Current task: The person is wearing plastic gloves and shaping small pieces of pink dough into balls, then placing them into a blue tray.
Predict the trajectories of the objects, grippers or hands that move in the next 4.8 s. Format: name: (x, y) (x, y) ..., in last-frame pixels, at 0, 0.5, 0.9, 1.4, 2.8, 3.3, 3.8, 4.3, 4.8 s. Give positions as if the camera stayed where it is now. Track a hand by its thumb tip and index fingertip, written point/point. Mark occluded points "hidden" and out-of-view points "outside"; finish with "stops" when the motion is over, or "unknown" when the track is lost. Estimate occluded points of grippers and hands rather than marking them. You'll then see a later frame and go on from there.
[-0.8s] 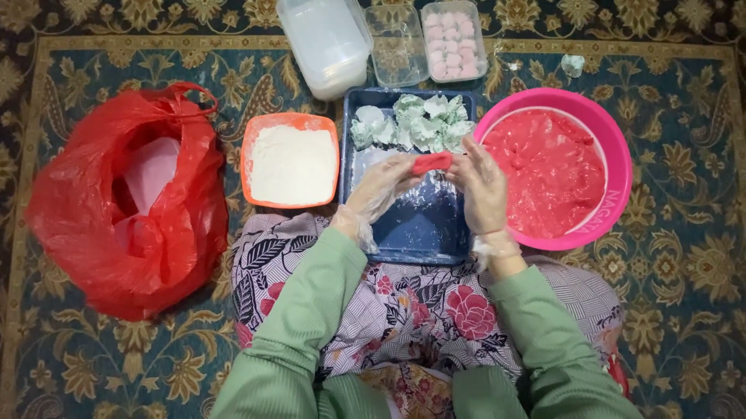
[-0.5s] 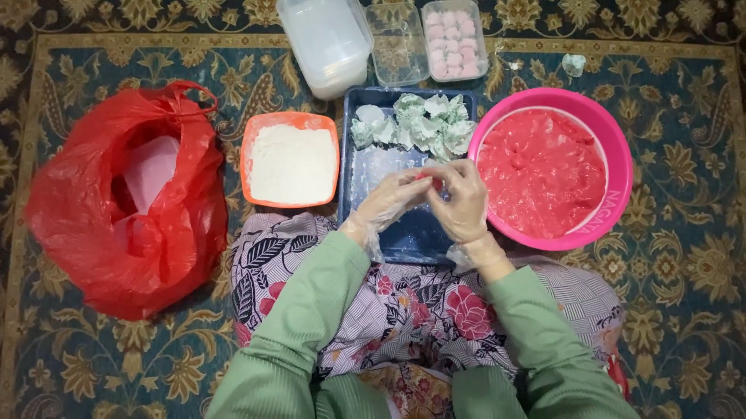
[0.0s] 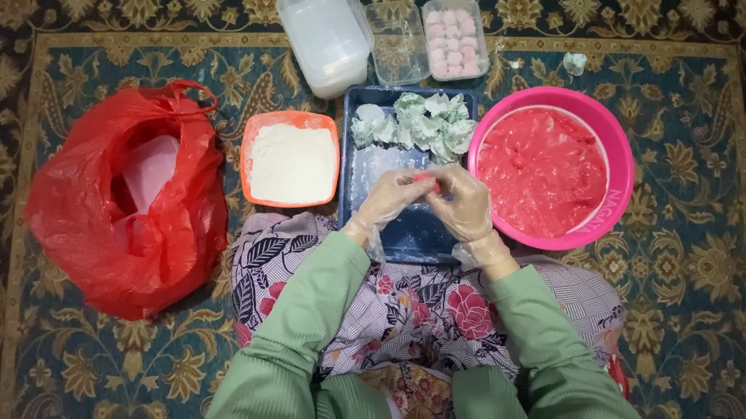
small piece of pink dough: (428, 182) (428, 169) (432, 164) (426, 181) (426, 175) (429, 181) (420, 176) (430, 176) (430, 177)
left hand: (439, 176)/(438, 179) (408, 150)/(407, 155) (418, 152)/(426, 156) (430, 171)/(430, 175) (433, 170)/(433, 165) (430, 179)/(433, 170) (422, 174)/(424, 165) (439, 182)/(436, 173) (439, 178)/(441, 171)
right hand: (421, 181)/(421, 172) (443, 174)/(453, 166) (447, 164)/(452, 146) (411, 192)/(421, 163) (435, 171)/(438, 149) (423, 182)/(432, 167) (423, 185)/(424, 164) (437, 167)/(442, 171) (439, 181)/(432, 171)

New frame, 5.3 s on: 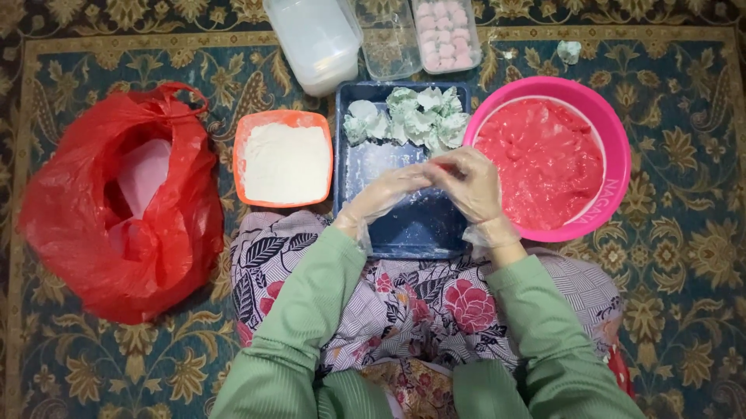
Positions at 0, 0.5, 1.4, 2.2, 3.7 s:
small piece of pink dough: (439, 166) (420, 172) (423, 175) (424, 173) (435, 171)
left hand: (426, 181)/(439, 167) (427, 170)/(419, 170) (422, 168)/(419, 167) (419, 162)/(424, 162) (427, 175)/(417, 136)
right hand: (425, 170)/(430, 162) (420, 168)/(427, 161) (427, 172)/(428, 163) (429, 172)/(431, 158) (439, 159)/(436, 155)

